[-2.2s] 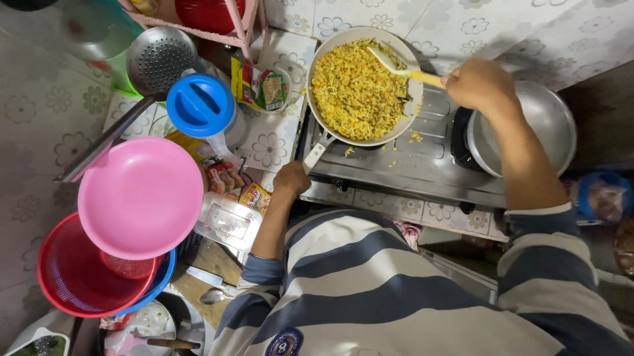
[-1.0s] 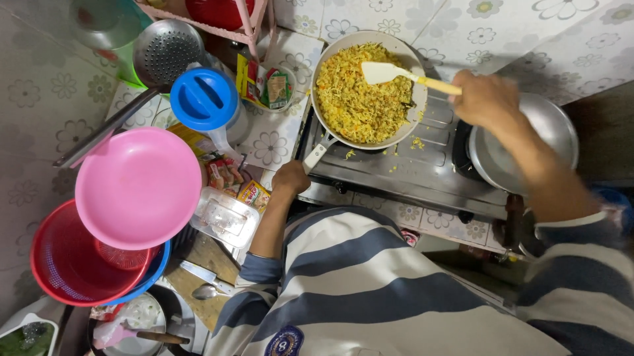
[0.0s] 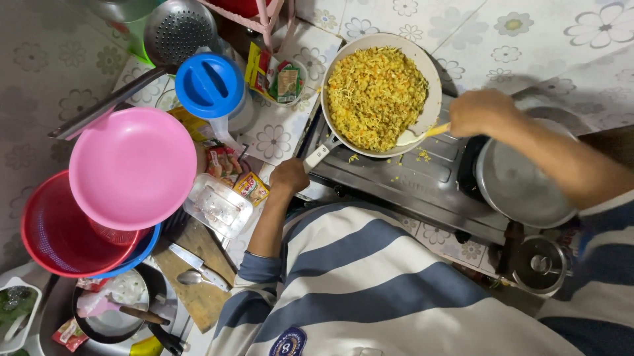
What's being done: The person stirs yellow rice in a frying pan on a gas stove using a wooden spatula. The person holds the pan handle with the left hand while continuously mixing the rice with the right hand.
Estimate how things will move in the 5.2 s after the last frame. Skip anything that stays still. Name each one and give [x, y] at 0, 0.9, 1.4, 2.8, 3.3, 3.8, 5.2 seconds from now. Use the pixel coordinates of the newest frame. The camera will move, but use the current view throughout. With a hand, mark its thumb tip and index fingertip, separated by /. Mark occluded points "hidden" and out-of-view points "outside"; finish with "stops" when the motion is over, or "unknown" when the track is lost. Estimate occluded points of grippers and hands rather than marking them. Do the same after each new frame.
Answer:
white spatula with wooden handle: [428, 133] [408, 117] [418, 121] [422, 130] [441, 119] [450, 134] [390, 130]
right hand: [458, 131]/[466, 127] [433, 120]/[435, 124] [447, 127]/[448, 138] [451, 140]/[451, 152] [477, 129]/[470, 141] [483, 119]/[517, 120] [413, 141]/[416, 147]

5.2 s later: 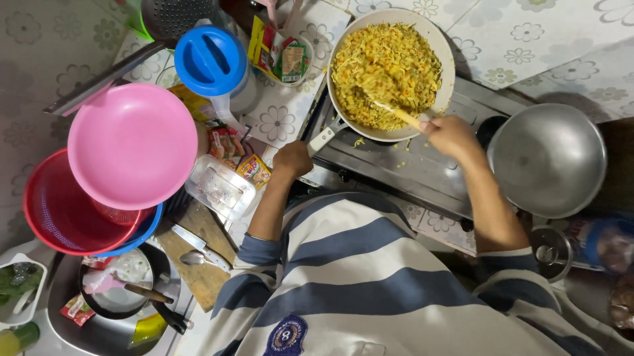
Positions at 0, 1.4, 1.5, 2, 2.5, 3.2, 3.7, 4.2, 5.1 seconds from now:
white spatula with wooden handle: [399, 113] [445, 77] [435, 79] [442, 76] [440, 72] [478, 52] [426, 96] [466, 71] [475, 61]
right hand: [422, 124]/[425, 131] [467, 98]/[469, 119] [456, 103]/[458, 116] [468, 107]/[476, 96] [470, 100]/[476, 91] [503, 80]/[519, 77] [452, 124]/[457, 114] [491, 99]/[499, 94] [500, 91]/[512, 110]

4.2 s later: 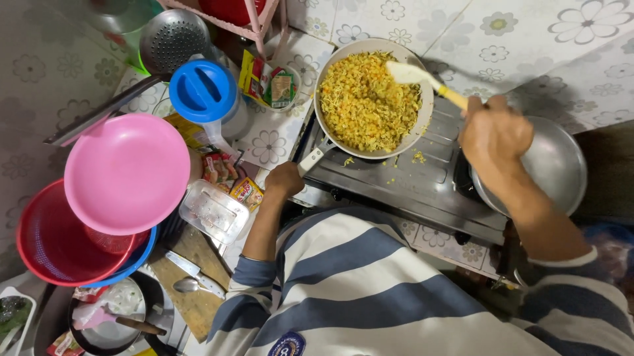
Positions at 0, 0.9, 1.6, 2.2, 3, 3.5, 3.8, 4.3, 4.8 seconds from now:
white spatula with wooden handle: [440, 89] [447, 80] [415, 89] [419, 106] [409, 90] [442, 80] [439, 66] [398, 72] [418, 97]
right hand: [466, 113]/[473, 108] [472, 106]/[486, 122] [441, 100]/[456, 102] [446, 119]/[443, 117] [445, 108]/[452, 100] [469, 102]/[484, 95] [458, 93]/[480, 101] [416, 79]/[429, 79] [457, 107]/[453, 107]

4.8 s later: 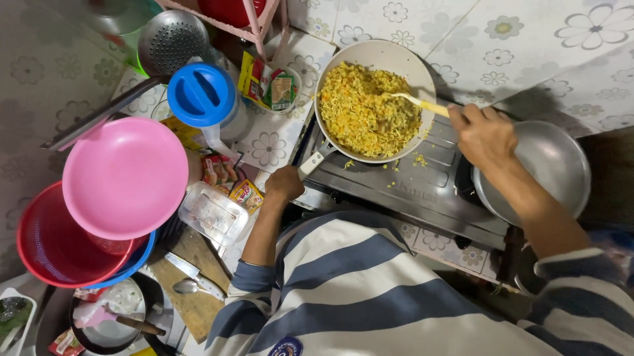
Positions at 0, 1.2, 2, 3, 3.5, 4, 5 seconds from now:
white spatula with wooden handle: [421, 103] [415, 109] [433, 90] [425, 85] [406, 116] [430, 106] [385, 77]
right hand: [460, 115]/[456, 114] [438, 117]/[430, 116] [465, 106]/[474, 98] [458, 102]/[461, 88] [439, 143]/[435, 134] [462, 138]/[460, 130] [428, 97]/[439, 87]

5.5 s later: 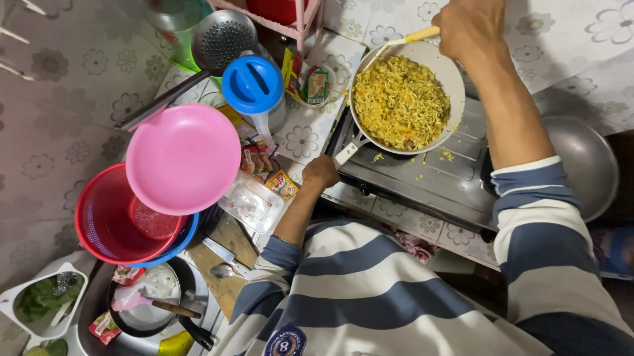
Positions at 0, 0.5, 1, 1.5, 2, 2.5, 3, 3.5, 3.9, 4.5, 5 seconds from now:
white spatula with wooden handle: [404, 41] [379, 53] [381, 105] [442, 92] [493, 105] [479, 122] [461, 124] [458, 118] [459, 119] [442, 137] [441, 105]
right hand: [445, 45]/[439, 27] [412, 55]/[411, 37] [426, 85]/[421, 91] [482, 95]/[482, 90] [563, 119]/[531, 100] [519, 119]/[519, 126] [484, 148]/[500, 143] [481, 149]/[481, 136] [480, 150]/[480, 133] [465, 171]/[461, 157] [463, 133]/[459, 118]

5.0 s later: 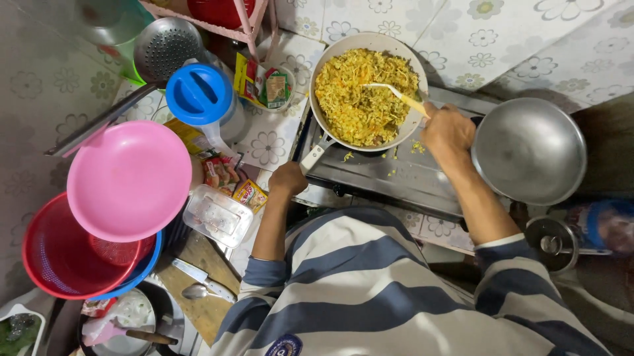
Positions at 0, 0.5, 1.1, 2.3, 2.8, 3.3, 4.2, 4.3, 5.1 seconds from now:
white spatula with wooden handle: [402, 97] [444, 84] [434, 112] [401, 112] [411, 101] [428, 83] [418, 130] [405, 134] [362, 126]
right hand: [426, 124]/[421, 109] [490, 97]/[497, 95] [457, 90]/[463, 95] [431, 110]/[434, 119] [446, 96]/[448, 111] [468, 81]/[466, 96] [447, 111]/[463, 119] [438, 119]/[445, 126] [373, 138]/[381, 152]

